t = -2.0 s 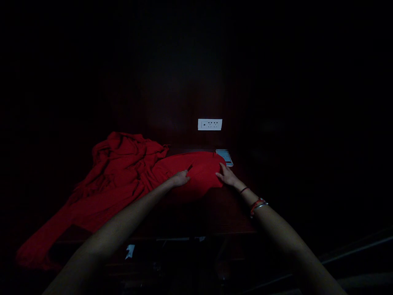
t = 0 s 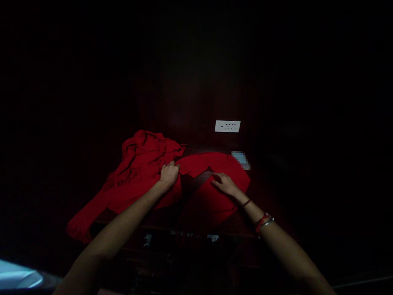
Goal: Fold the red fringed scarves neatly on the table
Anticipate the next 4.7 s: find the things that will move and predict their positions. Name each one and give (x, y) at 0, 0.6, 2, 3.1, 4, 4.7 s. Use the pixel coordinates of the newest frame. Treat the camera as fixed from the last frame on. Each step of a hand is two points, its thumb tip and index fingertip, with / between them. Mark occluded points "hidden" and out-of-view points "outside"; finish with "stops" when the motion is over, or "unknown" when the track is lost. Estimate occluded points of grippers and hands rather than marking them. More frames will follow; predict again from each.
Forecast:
red fringed scarf: (200, 162) (196, 181) (221, 173) (215, 184) (215, 175) (215, 169)
left hand: (176, 170)/(178, 169) (179, 188)/(180, 180) (223, 138)/(226, 134) (190, 194)/(191, 178) (197, 172)/(196, 162) (189, 164)/(191, 158)
right hand: (211, 181)/(212, 174) (207, 175)/(212, 170) (229, 157)/(231, 146) (244, 171)/(243, 168) unknown

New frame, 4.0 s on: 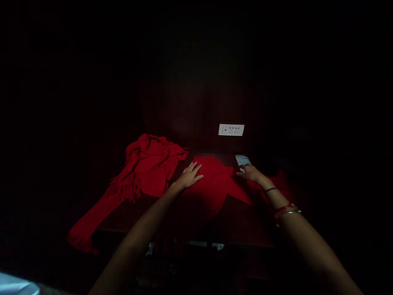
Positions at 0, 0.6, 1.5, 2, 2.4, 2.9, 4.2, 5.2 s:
left hand: (201, 177)/(200, 166) (192, 168)/(194, 162) (202, 178)/(200, 169) (204, 180)/(202, 170) (198, 172)/(196, 165) unknown

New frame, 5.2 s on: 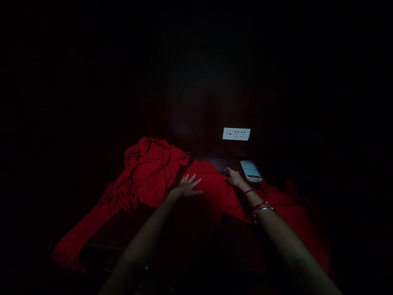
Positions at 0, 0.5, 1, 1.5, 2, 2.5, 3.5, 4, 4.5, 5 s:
red fringed scarf: (224, 195) (216, 195) (214, 194) (212, 200) (213, 192) (227, 195) (224, 195) (221, 189) (208, 190) (220, 191)
right hand: (226, 179)/(224, 172) (209, 172)/(210, 171) (207, 166)/(208, 165) (204, 176)/(202, 169) (218, 196)/(219, 184) (244, 201)/(245, 189) (232, 184)/(230, 177) (229, 190)/(234, 183) (213, 196)/(214, 186) (228, 200)/(227, 188)

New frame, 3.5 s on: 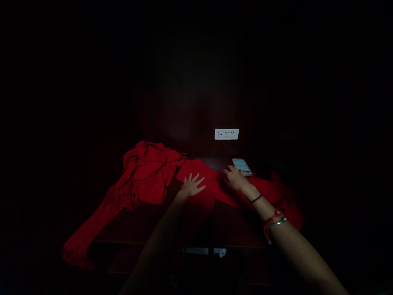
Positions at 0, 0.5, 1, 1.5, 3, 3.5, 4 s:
red fringed scarf: (218, 188) (215, 185) (204, 185) (214, 185) stops
left hand: (205, 187)/(204, 177) (206, 186)/(203, 176) (202, 231)/(209, 215) (220, 234)/(222, 211) (199, 183)/(197, 178) stops
right hand: (224, 178)/(222, 172) (222, 184)/(227, 178) (209, 191)/(209, 182) (222, 193)/(221, 183) (221, 175)/(222, 177) (222, 171)/(220, 171) (215, 171)/(217, 172)

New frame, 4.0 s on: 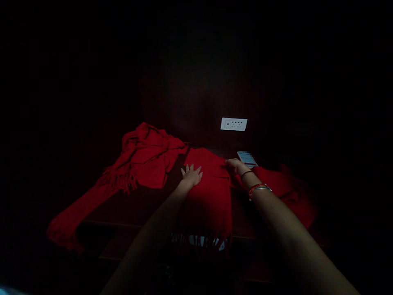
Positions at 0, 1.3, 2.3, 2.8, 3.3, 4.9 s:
red fringed scarf: (218, 175) (214, 183) (218, 176) (218, 176) (219, 175) (216, 175)
right hand: (221, 162)/(222, 163) (212, 167)/(215, 160) (227, 176)/(228, 170) unknown

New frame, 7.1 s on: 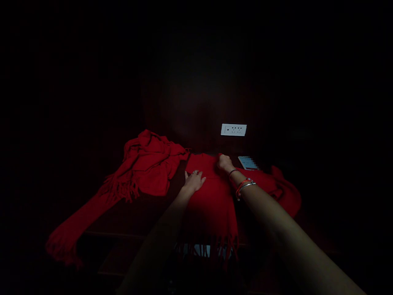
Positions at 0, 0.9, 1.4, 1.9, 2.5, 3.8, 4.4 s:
red fringed scarf: (215, 182) (272, 198) (270, 199) (231, 186) (227, 191) (221, 192) (219, 194)
left hand: (205, 177)/(202, 173) (236, 187)/(234, 186) (253, 185)/(251, 183) unknown
right hand: (219, 165)/(218, 162) (293, 164)/(288, 161) (291, 173)/(287, 166) (270, 179)/(271, 168) (257, 182)/(255, 172) (231, 185)/(230, 175) unknown

